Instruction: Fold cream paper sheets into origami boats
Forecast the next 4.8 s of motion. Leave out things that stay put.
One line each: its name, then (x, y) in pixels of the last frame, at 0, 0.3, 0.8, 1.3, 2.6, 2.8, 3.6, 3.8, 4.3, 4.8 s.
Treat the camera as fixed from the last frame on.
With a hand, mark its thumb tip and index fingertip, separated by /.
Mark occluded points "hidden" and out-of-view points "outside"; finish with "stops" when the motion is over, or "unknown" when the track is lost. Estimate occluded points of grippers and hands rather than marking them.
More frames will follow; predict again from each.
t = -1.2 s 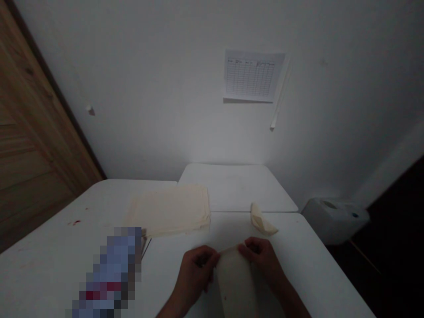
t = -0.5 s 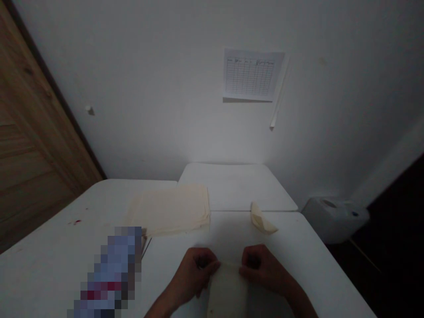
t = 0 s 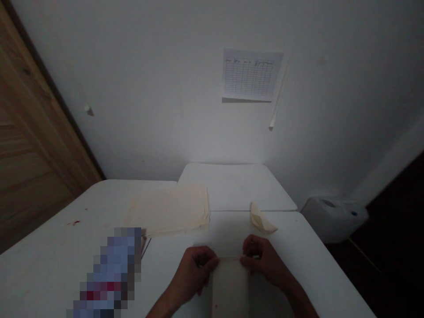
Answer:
cream paper sheet: (230, 287) (229, 285) (228, 283) (230, 283) (226, 282) stops
left hand: (222, 256)/(217, 269) (220, 253)/(216, 265) (218, 252)/(215, 263) (218, 250)/(215, 262) (209, 253)/(211, 259) (209, 254)/(209, 259) (209, 252)/(209, 258) (208, 252)/(210, 252) (207, 254)/(212, 250) (207, 262)/(211, 253)
right hand: (240, 260)/(246, 255) (241, 254)/(246, 250) (245, 243)/(244, 241) (240, 245)/(242, 255) (238, 250)/(236, 253) (238, 249)/(235, 251) (237, 252)/(234, 255) (239, 258)/(234, 256) (239, 259)/(234, 254) (240, 268)/(235, 254)

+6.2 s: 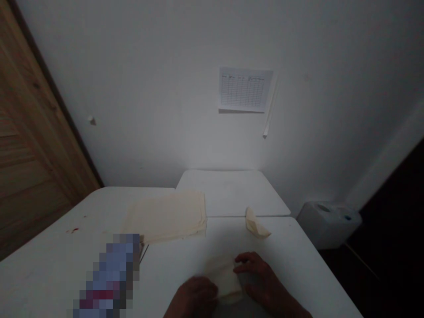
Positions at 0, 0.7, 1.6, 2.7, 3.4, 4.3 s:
cream paper sheet: (224, 278) (224, 280) (227, 283) (224, 287) stops
left hand: (215, 302)/(220, 299) (214, 253)/(212, 271) (218, 257)/(214, 277) (216, 259)/(213, 279) (207, 265)/(207, 274) (205, 276)/(215, 266)
right hand: (246, 290)/(237, 272) (229, 251)/(229, 246) (232, 249)/(232, 245) (231, 253)/(231, 256) (231, 255)/(229, 262) (234, 299)/(230, 259)

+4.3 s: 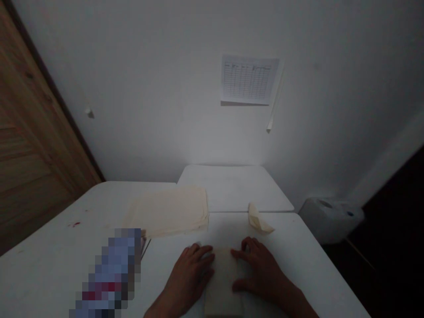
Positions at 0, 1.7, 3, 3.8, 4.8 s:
right hand: (236, 293)/(231, 253) outside/(232, 272) (239, 307)/(234, 251) (236, 245)/(235, 241) outside/(233, 261)

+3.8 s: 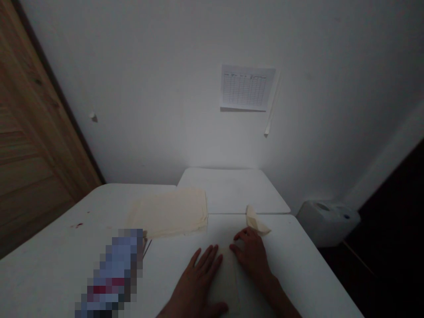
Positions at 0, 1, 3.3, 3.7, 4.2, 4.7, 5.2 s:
cream paper sheet: (226, 280) (222, 283) (225, 275) (231, 270) (229, 274) (227, 277) (224, 278)
left hand: (224, 315)/(225, 258) (211, 316)/(214, 263) (216, 311)/(219, 288) (216, 309)/(226, 274) (216, 304)/(229, 277) outside/(225, 278) (211, 313)/(219, 288)
right hand: (235, 246)/(234, 243) outside/(232, 263) (237, 290)/(235, 285) (245, 283)/(258, 258) (242, 275)/(230, 267) (243, 281)/(223, 260) (240, 284)/(227, 271)

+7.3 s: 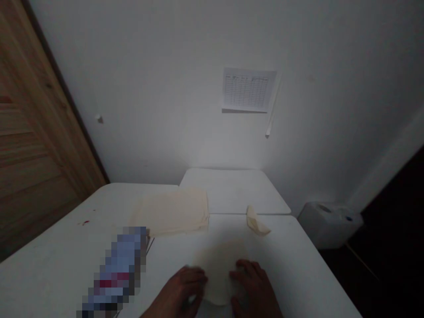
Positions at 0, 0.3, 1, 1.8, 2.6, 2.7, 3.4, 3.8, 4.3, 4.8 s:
left hand: (200, 298)/(210, 291) (205, 280)/(210, 274) (218, 261)/(224, 264) (219, 262)/(222, 264) (217, 265)/(222, 269) (218, 268)/(223, 269) (219, 296)/(223, 266) (227, 313)/(224, 266) (220, 286)/(225, 266) (221, 285)/(227, 260)

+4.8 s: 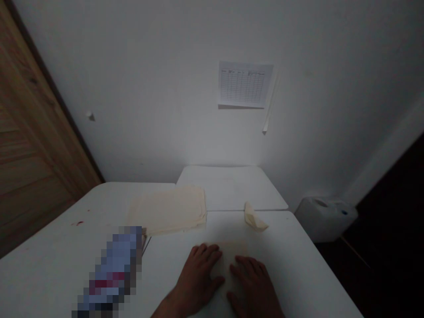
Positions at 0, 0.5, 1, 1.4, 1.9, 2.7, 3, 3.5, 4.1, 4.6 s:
left hand: (219, 281)/(225, 257) (215, 266)/(217, 255) (216, 260)/(216, 262) (216, 261)/(215, 264) (216, 262)/(216, 265) (215, 263)/(218, 258) (216, 263)/(218, 261) (216, 263)/(218, 261) (211, 269)/(218, 265) (210, 308)/(225, 298)
right hand: (232, 295)/(230, 270) (230, 295)/(230, 270) (230, 299)/(229, 280) (230, 299)/(230, 280) (228, 300)/(226, 304) (231, 299)/(222, 275) (231, 301)/(221, 268) (230, 302)/(222, 261) (229, 304)/(224, 258) (225, 301)/(223, 258)

